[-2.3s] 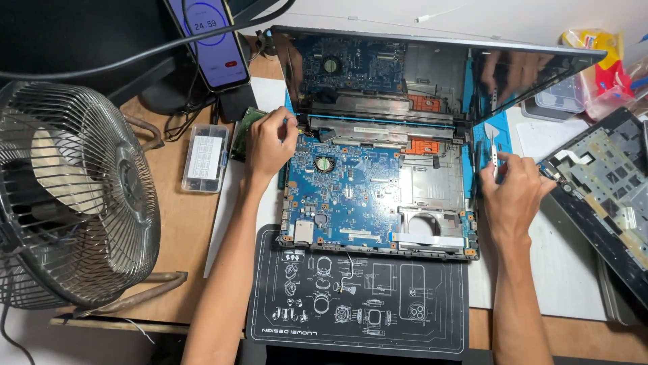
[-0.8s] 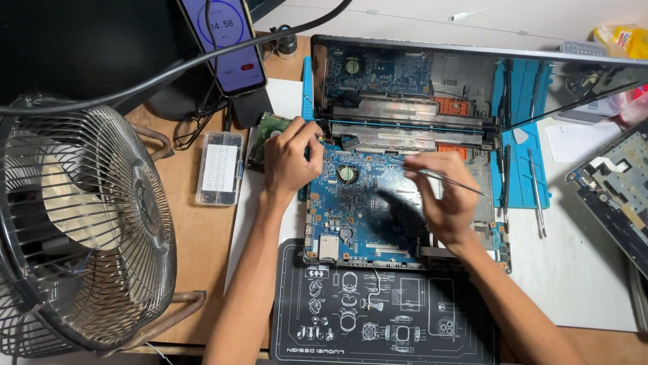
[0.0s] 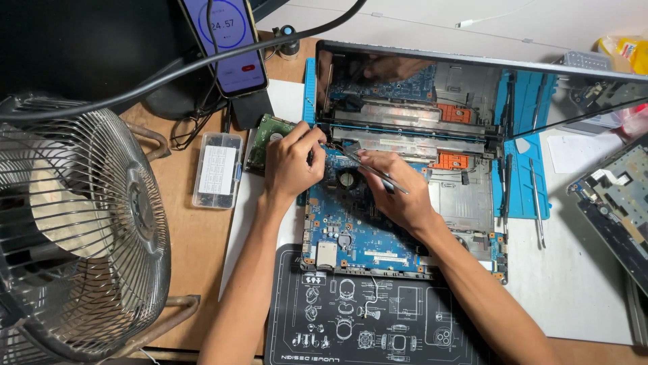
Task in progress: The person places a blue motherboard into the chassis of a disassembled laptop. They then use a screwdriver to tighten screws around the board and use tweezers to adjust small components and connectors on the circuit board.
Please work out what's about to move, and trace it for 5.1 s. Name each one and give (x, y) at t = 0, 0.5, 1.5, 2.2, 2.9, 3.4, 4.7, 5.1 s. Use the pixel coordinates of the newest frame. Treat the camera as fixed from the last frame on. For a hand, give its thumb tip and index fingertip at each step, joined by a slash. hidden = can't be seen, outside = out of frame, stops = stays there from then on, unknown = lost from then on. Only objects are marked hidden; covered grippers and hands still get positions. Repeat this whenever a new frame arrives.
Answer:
metal tweezers: (373, 170) (376, 170) (368, 168) (367, 168) (365, 167) (365, 168) (354, 171) (353, 172)
right hand: (360, 166)/(360, 163) (362, 170)/(363, 164) (359, 164)/(358, 164) (357, 164)/(355, 163) (356, 163)/(353, 162) (355, 164)/(355, 161) (347, 165)/(344, 164) (348, 166)/(345, 167)

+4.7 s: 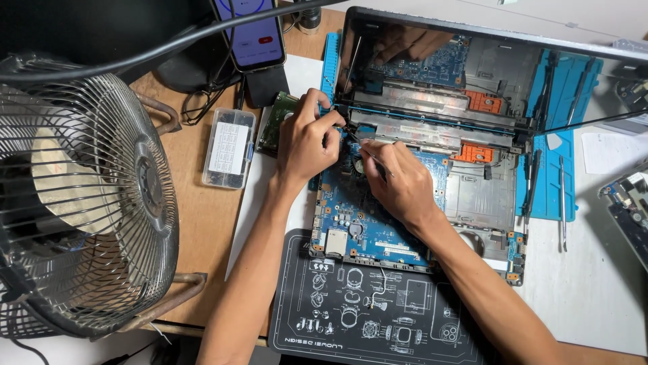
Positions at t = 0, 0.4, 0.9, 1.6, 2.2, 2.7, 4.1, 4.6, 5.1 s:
metal tweezers: (373, 158) (371, 159) (383, 147) (376, 156) (382, 157) (382, 154) (381, 152) (387, 147) (392, 173)
right hand: (365, 152)/(362, 150) (366, 153)/(363, 153) (375, 144)/(375, 143) (374, 154)/(370, 154) (378, 151)/(373, 152) (377, 152)/(372, 150) (374, 147)/(368, 146) (377, 143)/(375, 142) (377, 163)/(373, 152)

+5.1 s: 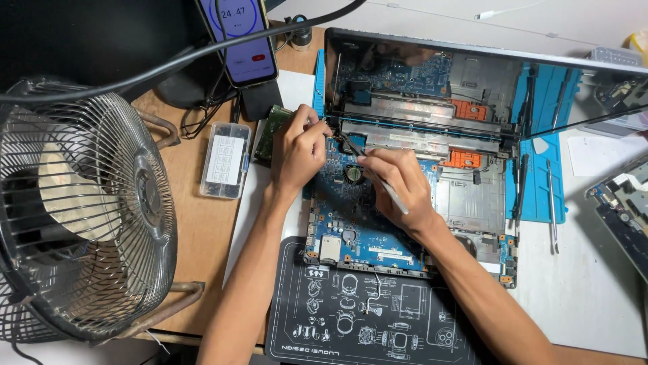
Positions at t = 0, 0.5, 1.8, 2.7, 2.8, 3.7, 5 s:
metal tweezers: (377, 177) (382, 150) (455, 159) (456, 152) (455, 152) (469, 167) (469, 167)
left hand: (315, 128)/(326, 141) (312, 133)/(323, 145) (309, 135)/(322, 145) (310, 107)/(309, 129) (313, 105)/(311, 124) (330, 105)/(331, 77) (328, 127)/(335, 142)
right hand: (365, 170)/(361, 159) (394, 160)/(390, 144) (462, 173)/(467, 165) (454, 161)/(461, 164) (442, 172)/(447, 168) (351, 159)/(363, 142) (360, 147)/(353, 141)

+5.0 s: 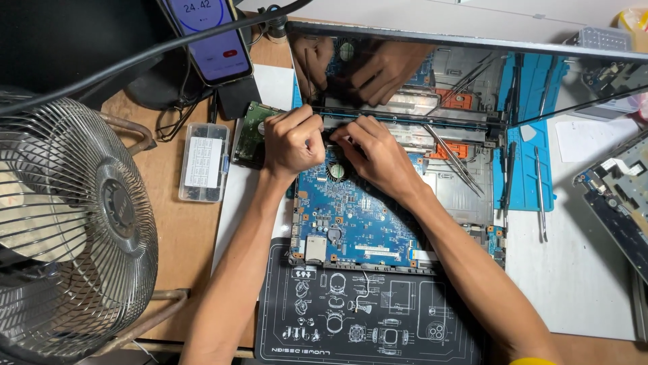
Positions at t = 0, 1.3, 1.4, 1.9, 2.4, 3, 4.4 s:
left hand: (307, 125)/(315, 140) (319, 131)/(309, 141) (313, 125)/(307, 140) stops

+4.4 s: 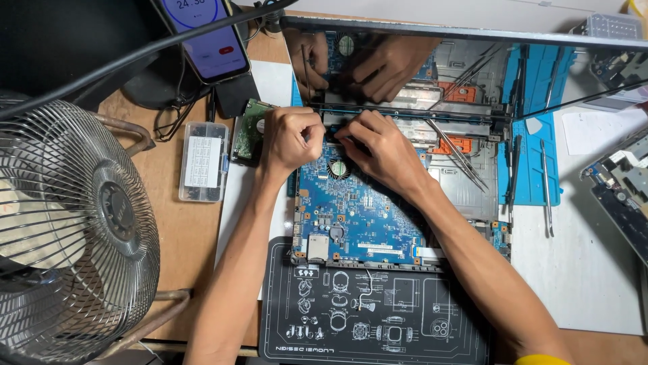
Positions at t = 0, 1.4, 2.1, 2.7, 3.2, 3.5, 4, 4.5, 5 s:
left hand: (311, 123)/(304, 142) (318, 123)/(317, 136) (315, 127)/(311, 140) (315, 127)/(316, 144) (316, 123)/(314, 142) (317, 123)/(314, 141) (324, 148)/(326, 146) stops
right hand: (346, 142)/(342, 137) (334, 160)/(331, 148) (373, 129)/(353, 141) (367, 136)/(346, 142) (351, 149)/(347, 143) (345, 148)/(349, 142) stops

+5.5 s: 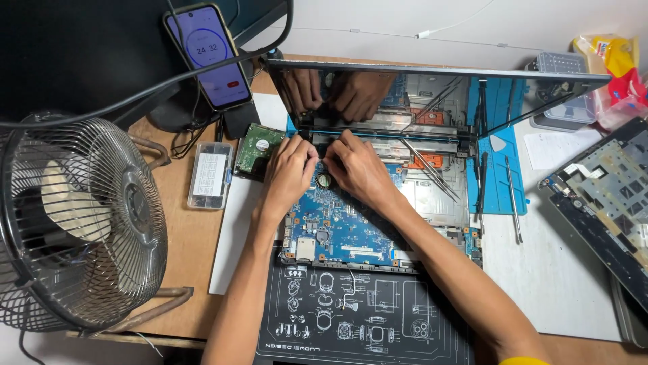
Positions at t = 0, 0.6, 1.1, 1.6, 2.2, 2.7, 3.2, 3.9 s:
metal tweezers: (430, 168) (430, 168) (430, 168) (430, 168) (428, 165) (442, 172) (433, 203) (430, 206)
left hand: (314, 160)/(312, 161) (321, 163)/(326, 156) (392, 200)/(399, 190) (395, 202)/(399, 195) (393, 210)/(397, 197) (390, 214)/(395, 199) (394, 237)/(400, 196) (393, 244)/(403, 229)
right hand: (330, 163)/(330, 157) (354, 180)/(350, 176) (469, 181)/(465, 177) (452, 185)/(452, 175) (441, 185)/(441, 172) (454, 185)/(452, 174) (431, 214)/(427, 197) (425, 221)/(423, 200)

